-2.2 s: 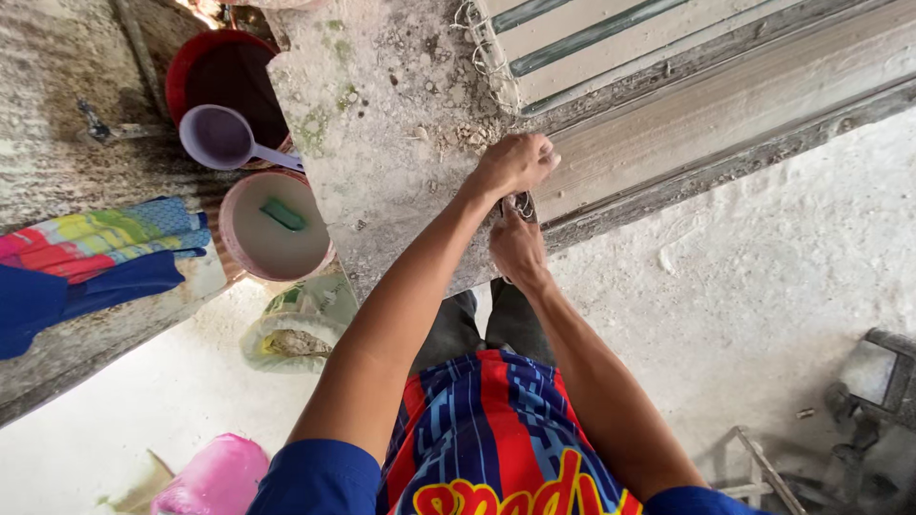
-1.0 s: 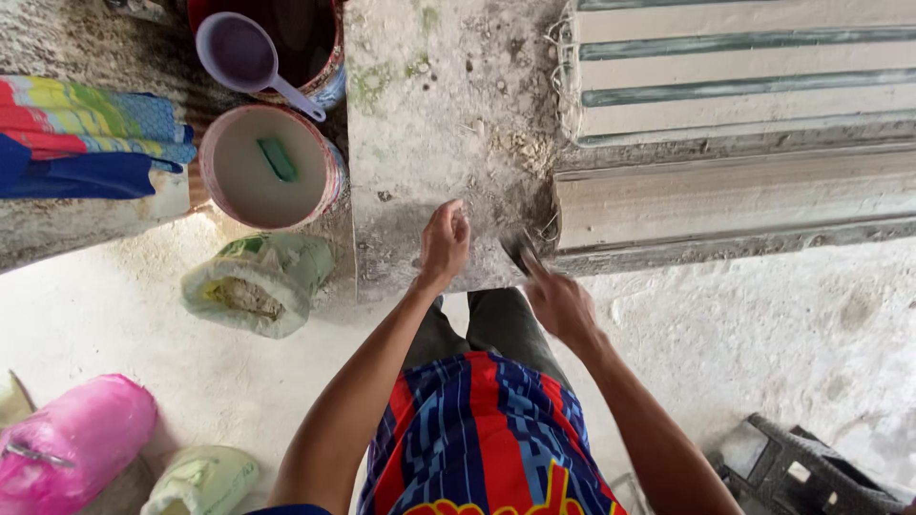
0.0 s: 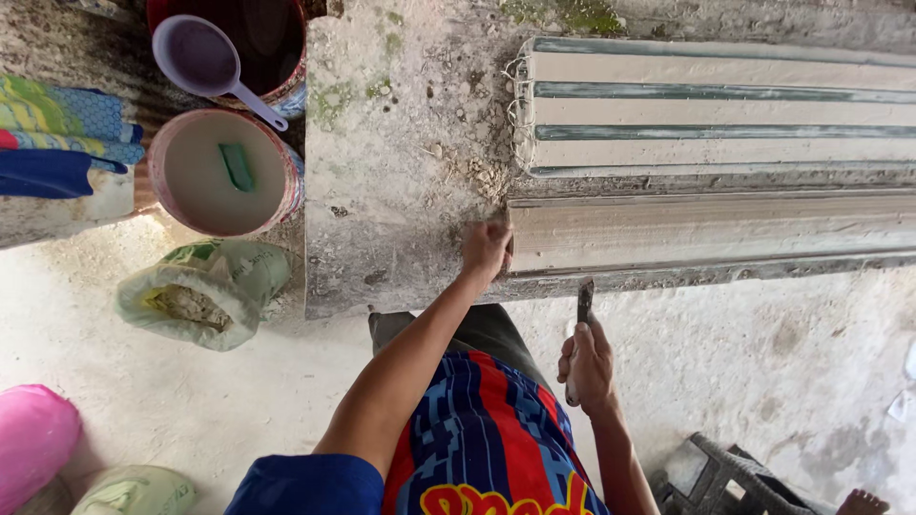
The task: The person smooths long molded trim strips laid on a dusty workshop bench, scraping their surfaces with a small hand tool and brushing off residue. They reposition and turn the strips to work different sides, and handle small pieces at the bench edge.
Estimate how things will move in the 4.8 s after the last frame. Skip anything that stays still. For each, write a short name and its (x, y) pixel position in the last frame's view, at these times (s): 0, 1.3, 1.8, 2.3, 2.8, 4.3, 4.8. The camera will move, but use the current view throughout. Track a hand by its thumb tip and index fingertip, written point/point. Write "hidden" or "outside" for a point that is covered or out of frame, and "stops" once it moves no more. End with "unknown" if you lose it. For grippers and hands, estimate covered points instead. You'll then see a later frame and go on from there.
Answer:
small scraping knife with pale handle: (580, 338) (582, 327) (582, 346) (552, 348) (523, 354) (598, 280) (586, 291)
left hand: (512, 213)/(510, 227) (533, 239)/(523, 251) (486, 235)/(463, 212) (493, 252)/(481, 264) (488, 262)/(473, 270) (486, 251)/(482, 237) (516, 269)/(541, 239)
right hand: (582, 329)/(580, 317) (582, 296)/(567, 303) (579, 321)/(570, 324) (561, 327)/(557, 318) (530, 319)/(522, 306) (621, 270)/(603, 267) (628, 277)/(615, 271)

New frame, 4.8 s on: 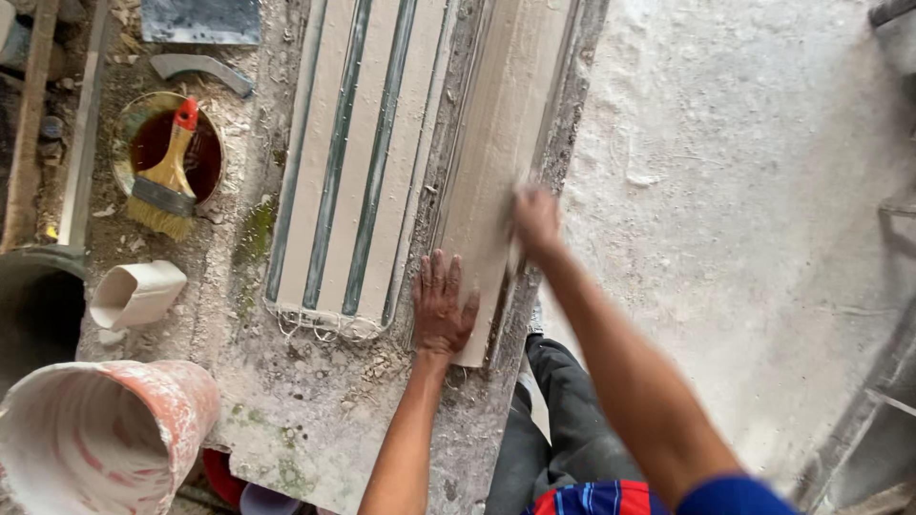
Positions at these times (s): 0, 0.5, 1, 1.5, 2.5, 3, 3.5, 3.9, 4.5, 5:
small scraping knife with pale handle: (520, 229) (508, 249) (511, 220) (534, 179) (523, 176) (534, 160) (531, 130) (489, 289) (534, 152) (498, 227)
left hand: (476, 293)/(454, 255) (474, 297)/(451, 261) (472, 286)/(451, 252) (464, 297)/(456, 266) (487, 242)/(467, 207) (491, 239)/(475, 202) (482, 243)/(470, 210) (465, 223)/(464, 196) (484, 187)/(482, 168) (478, 220)/(471, 202)
right hand: (518, 175)/(507, 188) (511, 189)/(516, 192) (517, 195)/(511, 198) (531, 161)/(520, 178) (527, 126)/(525, 129) (543, 103)/(534, 112) (539, 93)/(538, 103) (486, 268)/(495, 253) (539, 123)/(531, 148) (519, 174)/(514, 179)

